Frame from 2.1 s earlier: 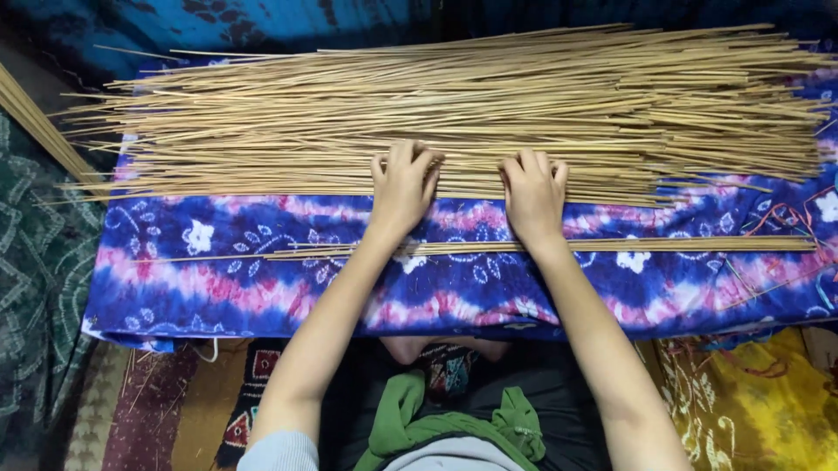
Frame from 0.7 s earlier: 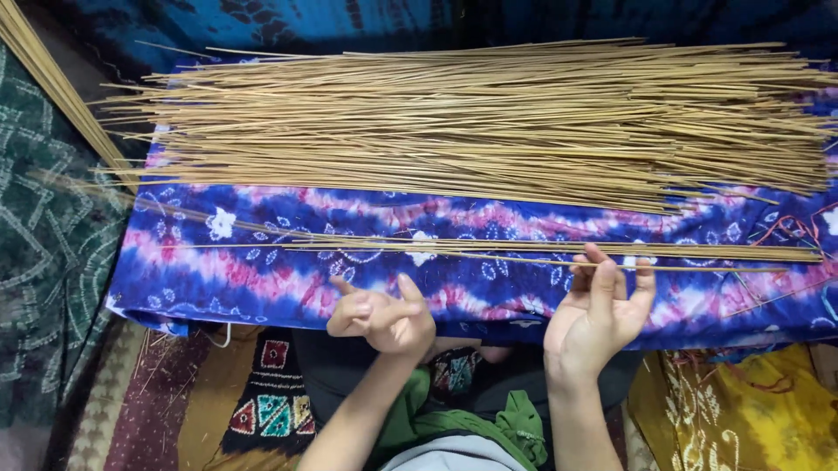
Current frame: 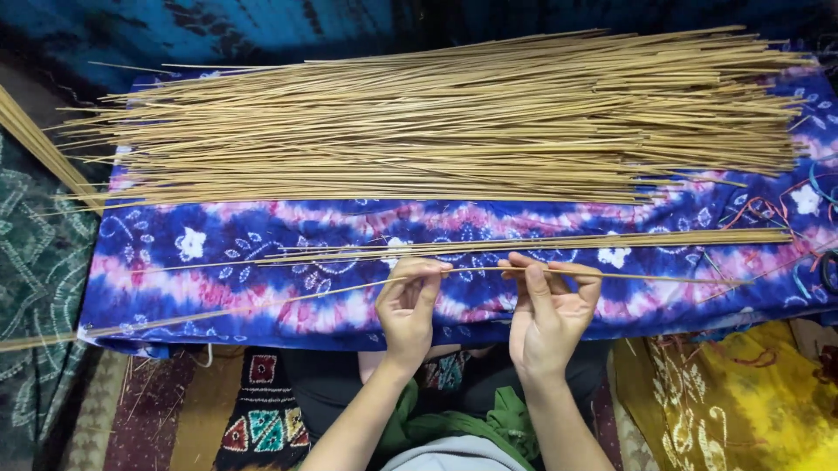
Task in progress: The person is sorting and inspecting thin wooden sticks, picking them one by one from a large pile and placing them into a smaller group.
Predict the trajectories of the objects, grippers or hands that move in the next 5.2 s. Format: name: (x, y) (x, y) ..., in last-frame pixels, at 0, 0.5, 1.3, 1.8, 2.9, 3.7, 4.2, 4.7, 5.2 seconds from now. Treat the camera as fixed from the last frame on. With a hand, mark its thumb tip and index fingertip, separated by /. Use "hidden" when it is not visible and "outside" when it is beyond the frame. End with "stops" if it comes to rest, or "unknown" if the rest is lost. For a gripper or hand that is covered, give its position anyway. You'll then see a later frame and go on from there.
long thin wooden stick: (369, 284) (321, 258) (252, 286) (256, 285) (289, 279) (283, 297) (287, 326) (297, 319) (295, 309)
left hand: (441, 273)/(441, 273) (383, 260)/(393, 247) (440, 270)/(464, 270) (421, 272)/(453, 276) (388, 267)/(415, 273) (446, 297)/(451, 293) (450, 308)/(456, 303) (456, 308)/(463, 301) (453, 297)/(460, 297)
right hand: (536, 268)/(555, 266) (601, 274)/(590, 264) (549, 280)/(521, 275) (574, 291)/(509, 275) (567, 281)/(544, 285) (508, 314)/(513, 293) (511, 302)/(514, 302) (491, 311)/(500, 319) (573, 309)/(519, 303)

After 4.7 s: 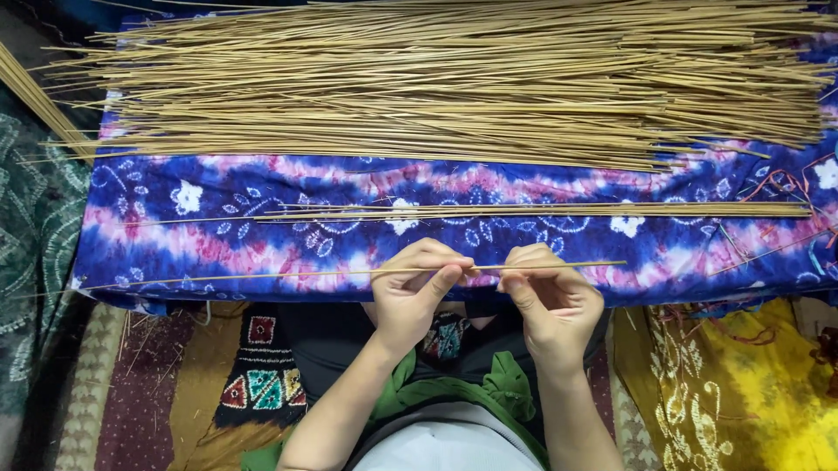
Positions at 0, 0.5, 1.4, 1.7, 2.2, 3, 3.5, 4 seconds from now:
long thin wooden stick: (299, 273) (296, 264) (289, 265) (290, 285) (285, 293) (290, 261) (308, 232) (314, 237)
left hand: (466, 268)/(473, 262) (462, 258)/(470, 258) (461, 256)/(467, 255) (466, 265)/(469, 258) (466, 265)/(470, 258) (461, 250)/(468, 246) (428, 237)/(438, 238) (438, 242)/(446, 243)
right hand: (502, 273)/(511, 282) (589, 273)/(531, 266) (536, 272)/(522, 259) (533, 273)/(532, 264) (531, 262)/(531, 263) (544, 252)/(527, 247) (556, 248)/(548, 247) (506, 255)/(517, 249)

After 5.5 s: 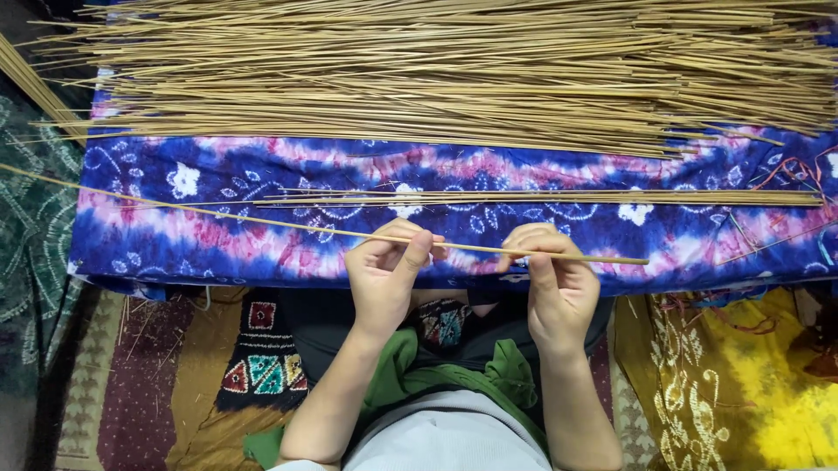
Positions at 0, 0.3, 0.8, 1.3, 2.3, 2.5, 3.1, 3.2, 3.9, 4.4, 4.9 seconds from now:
long thin wooden stick: (312, 229) (316, 235) (455, 239) (540, 236) (583, 255) (590, 258) (585, 290) (588, 294) (593, 279) (584, 280) (594, 248)
left hand: (435, 233)/(439, 258) (455, 238)/(461, 242) (462, 244)/(462, 239) (429, 232)/(428, 224) (437, 245)/(441, 237) (419, 240)/(426, 239) (446, 252)/(443, 245) (444, 246)/(441, 242) (438, 243)/(433, 235) (442, 236)/(443, 236) (363, 205)/(366, 201)
right hand: (534, 255)/(512, 257) (519, 241)/(516, 250) (515, 239)/(519, 244) (641, 238)/(660, 242) (559, 251)/(575, 254) (559, 254)/(578, 256) (500, 258)/(522, 268) (497, 257)/(518, 269) (503, 246)/(521, 257) (516, 237)/(527, 246) (547, 239)/(558, 238)

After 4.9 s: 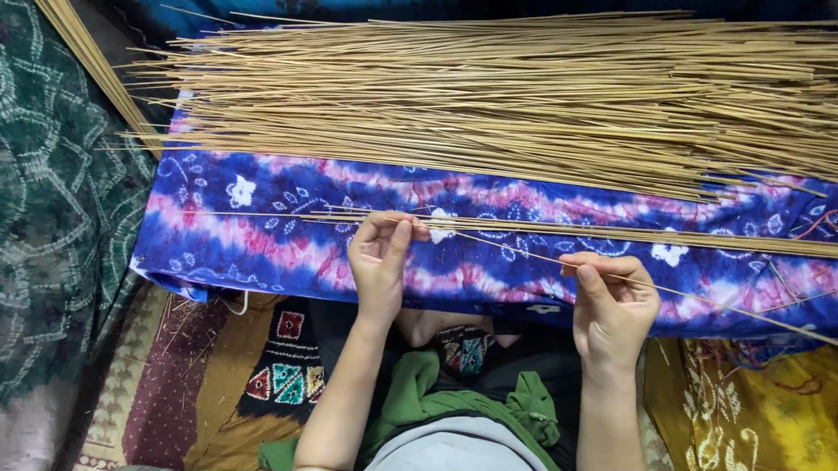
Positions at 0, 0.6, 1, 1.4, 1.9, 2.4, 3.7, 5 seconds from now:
long thin wooden stick: (628, 279) (637, 292) (642, 302) (626, 310) (626, 281) (612, 278) (547, 259) (487, 256)
left hand: (408, 221)/(411, 218) (504, 265)/(486, 253) (500, 258)/(485, 259) (492, 254)/(476, 259) (466, 239)/(452, 236) (507, 246)/(515, 241) (515, 252)/(528, 253) (492, 250)/(502, 248)
right hand: (581, 267)/(592, 267) (554, 272)/(574, 276) (557, 267)/(575, 274) (551, 267)/(565, 274) (575, 260)/(597, 269) (564, 251)/(584, 264) (555, 253)/(576, 266) (563, 255)/(577, 259)

